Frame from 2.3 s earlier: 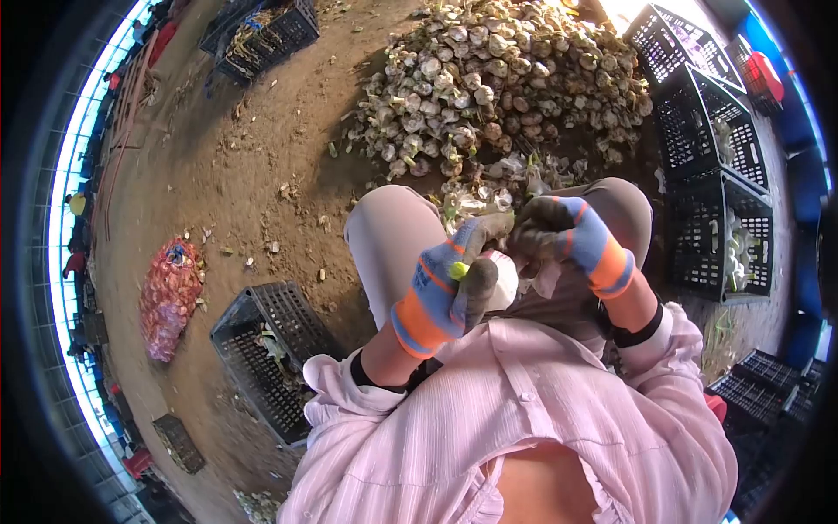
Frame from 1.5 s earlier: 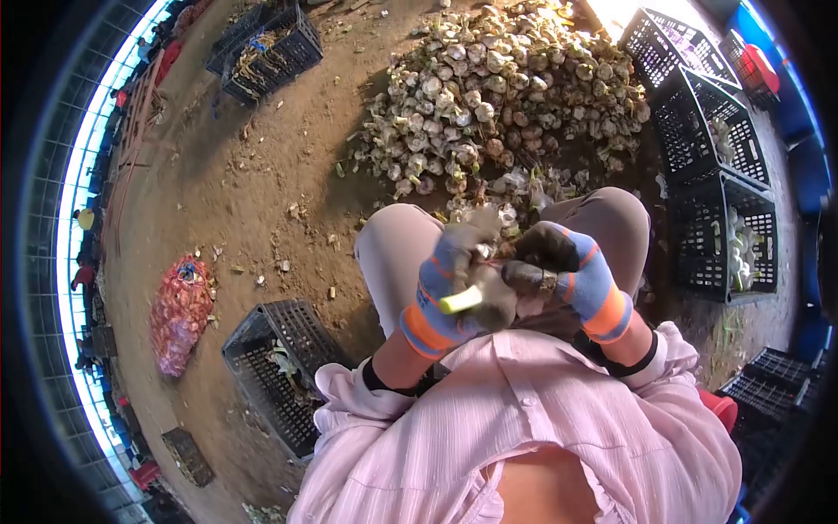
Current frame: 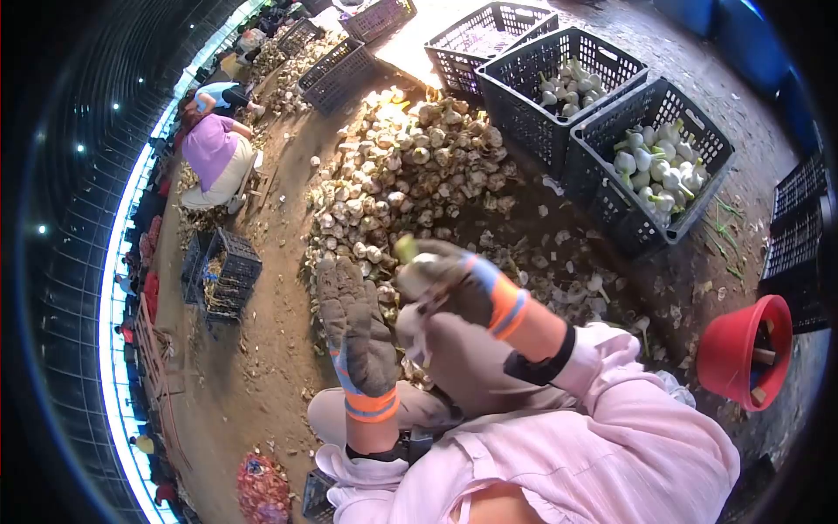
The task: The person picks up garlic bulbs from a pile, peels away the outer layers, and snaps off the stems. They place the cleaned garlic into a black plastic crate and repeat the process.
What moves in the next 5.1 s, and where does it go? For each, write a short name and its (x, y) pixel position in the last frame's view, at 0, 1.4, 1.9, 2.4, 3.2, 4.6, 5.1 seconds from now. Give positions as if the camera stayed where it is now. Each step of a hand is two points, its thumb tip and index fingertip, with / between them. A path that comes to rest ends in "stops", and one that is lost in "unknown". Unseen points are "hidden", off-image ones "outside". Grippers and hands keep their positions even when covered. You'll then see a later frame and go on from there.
garlic bulb with green stem: hidden (358, 300) (358, 300) (382, 309) (306, 346) (310, 408) (312, 419)
left hand: (359, 318)/(336, 276) (372, 269)/(376, 268) (397, 279)/(400, 274) (394, 304)/(383, 317) (278, 351)/(283, 339) (355, 404)/(299, 384) (343, 424)/(306, 391)
right hand: (424, 269)/(408, 254) (356, 268)/(363, 276) (382, 264)/(384, 270) (429, 276)/(422, 270) (307, 335)/(304, 328) (335, 380)/(337, 379) (333, 399)/(333, 394)

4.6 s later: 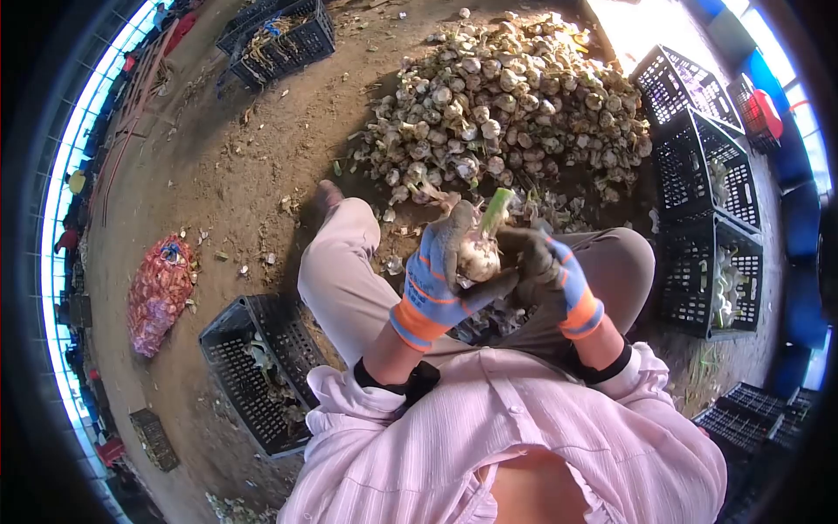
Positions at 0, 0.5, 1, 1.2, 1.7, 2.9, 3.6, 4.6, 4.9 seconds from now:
garlic bulb with green stem: (478, 258) (488, 280) (498, 267) (500, 263) (480, 272) (467, 289) (473, 274) (456, 269) (537, 233)
left hand: (511, 285)/(468, 210) (504, 307)/(469, 226) (468, 248)/(504, 240) (493, 268)/(500, 244) (459, 239)/(488, 231) (469, 280)/(459, 236) (449, 247)/(460, 226) (432, 248)/(448, 204) (507, 242)/(492, 179)
right hand: (532, 243)/(499, 237) (524, 267)/(512, 258) (530, 260)/(530, 235) (543, 279)/(531, 258) (532, 268)/(533, 259) (497, 283)/(493, 277) (505, 274)/(503, 263) (525, 271)/(527, 238) (544, 271)/(551, 201)

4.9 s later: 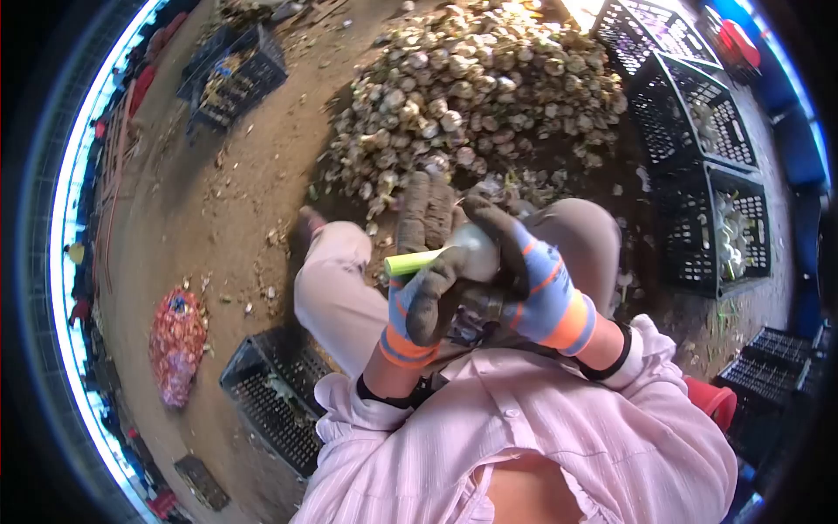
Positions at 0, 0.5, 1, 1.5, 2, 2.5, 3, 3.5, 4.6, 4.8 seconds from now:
garlic bulb with green stem: (439, 165) (439, 165) (432, 159) (465, 138) (413, 305) (405, 293) (410, 321) (373, 322) (403, 321) (396, 330)
left hand: (439, 270)/(424, 196) (453, 198)/(453, 199) (440, 158)/(437, 172) (463, 142)/(465, 140) (443, 313)/(432, 255) (420, 300)/(430, 260) (394, 323)/(435, 286) (329, 279)/(401, 271) (370, 293)/(401, 281) (382, 310)/(412, 280)
right hand: (486, 293)/(486, 210) (633, 167)/(625, 160) (507, 163)/(504, 155) (496, 146)/(490, 145) (470, 287)/(454, 268) (464, 301)/(450, 269) (470, 308)/(448, 280) (498, 256)/(474, 251) (474, 271)/(471, 266) (450, 298)/(443, 275)

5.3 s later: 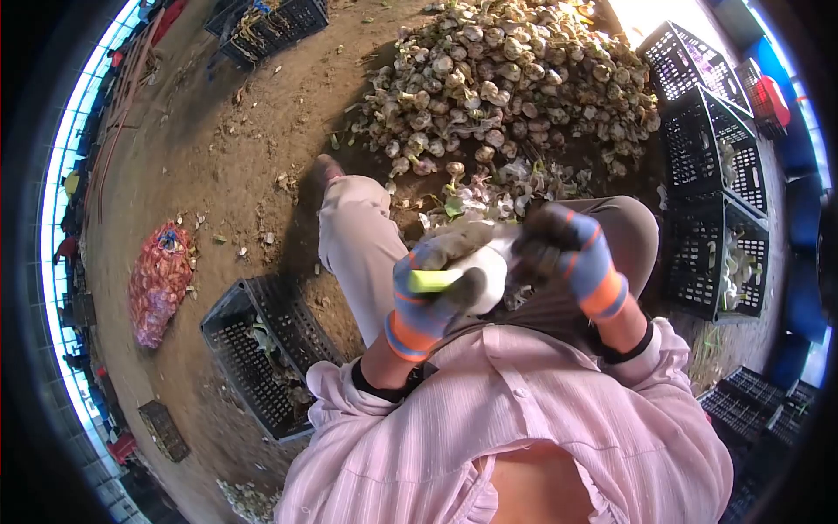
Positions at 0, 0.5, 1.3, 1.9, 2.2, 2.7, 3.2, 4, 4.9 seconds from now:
garlic bulb with green stem: (482, 278) (437, 246) hidden hidden hidden hidden hidden hidden hidden
garlic bulb with green stem: (484, 153) (484, 153) (484, 153) (473, 141) (502, 212) (497, 278) (501, 257) (462, 272) (466, 267)
left hand: (470, 270)/(475, 227) (411, 210)/(429, 156) (465, 166)/(472, 153) (462, 163)/(446, 151) (524, 239)/(505, 169) (502, 303)/(511, 253) (487, 264)/(511, 248) (422, 243)/(479, 227) (444, 238)/(481, 234)
right hand: (527, 247)/(526, 239) (514, 278)/(523, 204) (511, 141)/(505, 133) (489, 155)/(488, 147) (556, 180)/(526, 175) (547, 287)/(535, 269) (541, 294)/(533, 260) (531, 252)/(526, 228) (550, 232)/(550, 240)

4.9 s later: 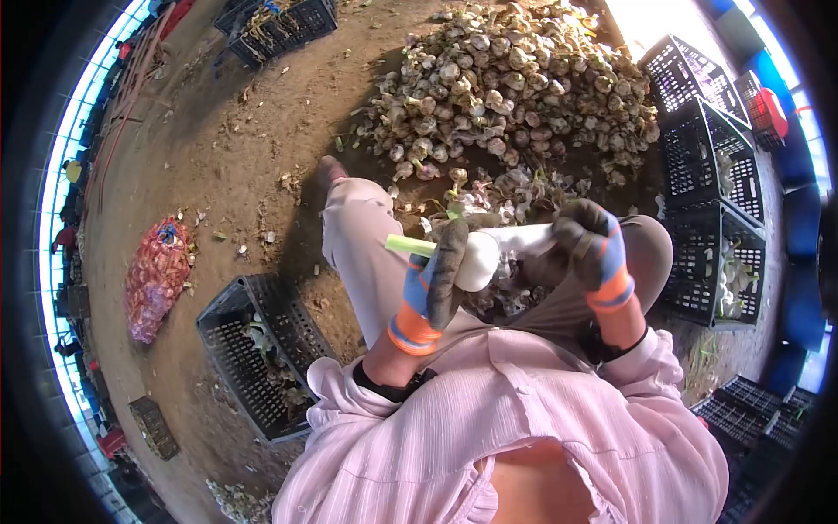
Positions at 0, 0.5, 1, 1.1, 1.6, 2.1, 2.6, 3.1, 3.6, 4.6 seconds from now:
garlic bulb with green stem: (474, 261) (479, 254) (540, 235) (617, 232) hidden hidden hidden hidden hidden hidden
purplish garlic bulb with green stem: (427, 170) (427, 170) (427, 170) (427, 170) (427, 170) (416, 161) (514, 259) (511, 290) (492, 269) (468, 243)
left hand: (454, 230)/(488, 229) (460, 219)/(483, 217) (523, 224)/(529, 199) (555, 232)/(555, 197) (474, 192)/(474, 165) (441, 178)/(429, 159) (545, 278)/(530, 205) (548, 325)/(527, 252) (522, 284)/(517, 250) (448, 213)/(502, 216)
right hand: (555, 229)/(554, 237) (520, 252)/(521, 233) (539, 254)/(554, 198) (629, 249)/(630, 211) (459, 165)/(460, 156) (429, 139)/(430, 141) (572, 200)/(553, 217) (563, 291)/(546, 271) (556, 307)/(549, 278) (594, 236)/(583, 230)

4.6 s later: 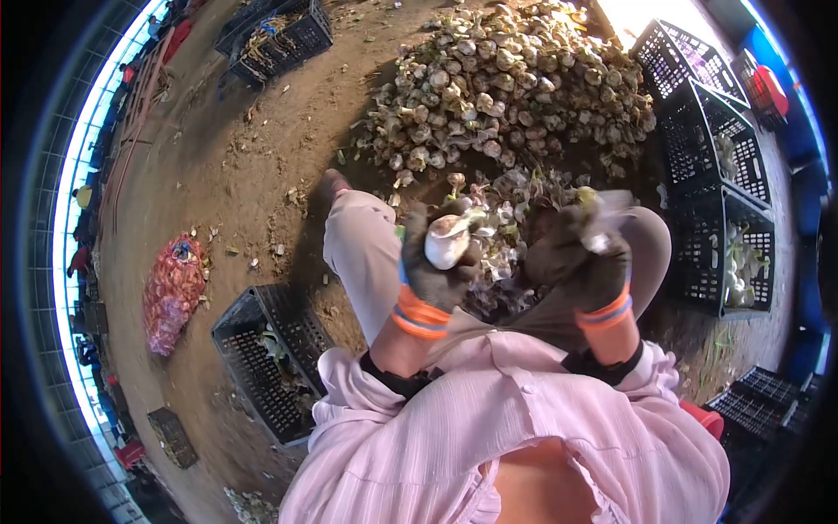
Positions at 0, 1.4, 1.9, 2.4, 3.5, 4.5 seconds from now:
purplish garlic bulb with green stem: (448, 242) (465, 278) (469, 279) (464, 280) (466, 261) (471, 261)
left hand: (419, 214)/(470, 213) (450, 249)/(467, 229) (467, 258)/(470, 239) (452, 269)/(459, 232) (457, 248)/(461, 222) (446, 230)/(472, 220)
right hand: (566, 225)/(556, 220) (505, 261)/(507, 250) (500, 277)/(505, 247) (523, 264)/(511, 226) (487, 285)/(495, 265) (505, 261)/(499, 250)

